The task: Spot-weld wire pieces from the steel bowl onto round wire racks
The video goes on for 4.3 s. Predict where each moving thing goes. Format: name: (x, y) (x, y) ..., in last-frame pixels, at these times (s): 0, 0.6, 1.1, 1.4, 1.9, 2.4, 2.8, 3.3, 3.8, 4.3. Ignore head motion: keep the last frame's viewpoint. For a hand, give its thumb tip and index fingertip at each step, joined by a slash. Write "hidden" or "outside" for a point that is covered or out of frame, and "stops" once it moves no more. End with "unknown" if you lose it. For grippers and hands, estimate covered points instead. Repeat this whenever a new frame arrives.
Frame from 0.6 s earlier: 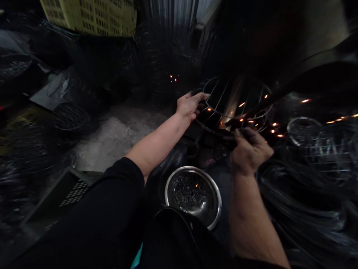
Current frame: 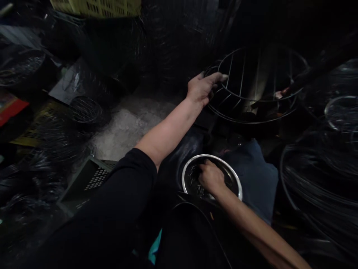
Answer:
round wire rack: (256, 84) (260, 87) (260, 82) (262, 79) (266, 72) (263, 77) (261, 80) (264, 85) (280, 85) (250, 84)
short wire piece: hidden (256, 129) (263, 117) (262, 107) (264, 104) (266, 102) (262, 106) hidden hidden hidden
left hand: (223, 71)/(216, 74) (234, 81)/(219, 78) (235, 77)/(219, 74) (236, 75)/(220, 72) (236, 70)/(222, 66) (234, 70)/(222, 67) (234, 70)/(222, 67) unknown
right hand: (204, 172)/(198, 172) (256, 133)/(252, 130) (266, 121)/(268, 118) (264, 109)/(263, 110) (267, 104)/(271, 107) (267, 103)/(268, 105) (266, 108)/(267, 109) (271, 118)/(275, 115) (283, 125)/(282, 125) (308, 112)/(300, 107)

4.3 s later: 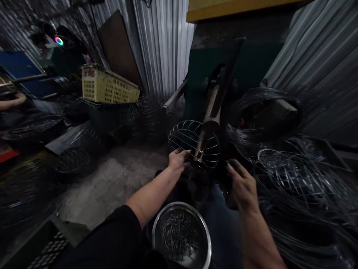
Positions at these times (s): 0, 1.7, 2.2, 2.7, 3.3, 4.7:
round wire rack: (194, 146) (200, 162) (201, 161) (200, 162) stops
left hand: (192, 149)/(187, 149) (195, 168)/(192, 164) (197, 167)/(193, 165) (196, 167)/(193, 165) (199, 172)/(198, 159) (196, 171)/(191, 157)
right hand: (224, 164)/(225, 160) (221, 172)/(223, 171) unknown

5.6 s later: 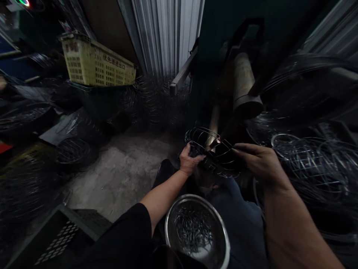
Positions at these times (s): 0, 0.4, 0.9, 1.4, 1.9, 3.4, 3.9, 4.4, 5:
left hand: (205, 155)/(194, 142) (209, 161)/(199, 148) (209, 161)/(198, 148) (207, 159)/(199, 149) (205, 158)/(195, 148) (203, 159)/(199, 157) (203, 157)/(201, 161) (205, 165)/(199, 157) (205, 160)/(205, 149)
right hand: (228, 149)/(231, 147) (237, 157)/(236, 152) unknown

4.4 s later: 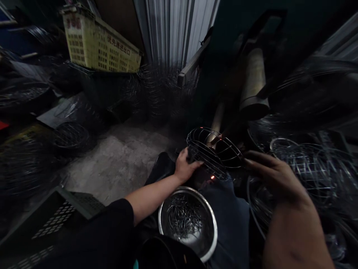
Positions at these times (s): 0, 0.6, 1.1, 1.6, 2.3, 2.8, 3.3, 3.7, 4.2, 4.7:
left hand: (203, 160)/(198, 152) (204, 155)/(205, 144) (204, 157)/(204, 146) (201, 157)/(198, 140) (217, 145)/(216, 143) (216, 142)/(217, 139) (218, 140)/(219, 139) (215, 140)/(217, 139) (209, 159)/(206, 144) (205, 156)/(203, 146)
right hand: (241, 160)/(243, 153) (237, 163)/(241, 158) (237, 160)/(243, 156) (226, 145)/(231, 143) (222, 153)/(224, 150) (223, 151)/(227, 148) (225, 148)/(230, 146) (226, 148)/(230, 146) (232, 173)/(236, 170) (234, 165)/(237, 163)

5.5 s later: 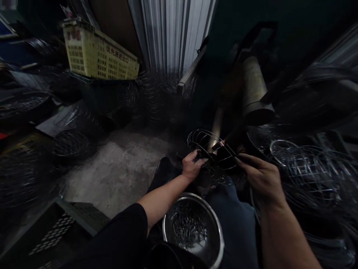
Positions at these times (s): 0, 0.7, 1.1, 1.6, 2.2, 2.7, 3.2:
round wire rack: (213, 153) (214, 154) (212, 152) (215, 155) (213, 156) (214, 155) (203, 161)
left hand: (207, 159)/(204, 154) (207, 159)/(205, 153) (208, 160)/(204, 154) (210, 162)/(206, 157) (210, 160)/(204, 157) (206, 160)/(203, 158) (195, 163)/(195, 162)
right hand: (232, 158)/(236, 155) (237, 160)/(239, 157) (235, 157)/(237, 154) (241, 164)/(241, 160) (236, 155)/(236, 150) (235, 152)/(234, 149) (223, 168)/(222, 162)

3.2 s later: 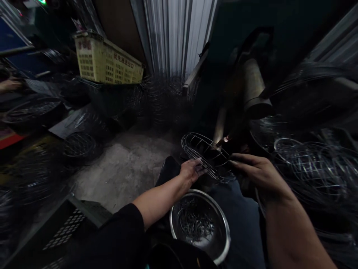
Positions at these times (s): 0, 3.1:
left hand: (201, 160)/(200, 159) (206, 164)/(207, 162)
right hand: (228, 162)/(227, 157) (228, 163)/(229, 172)

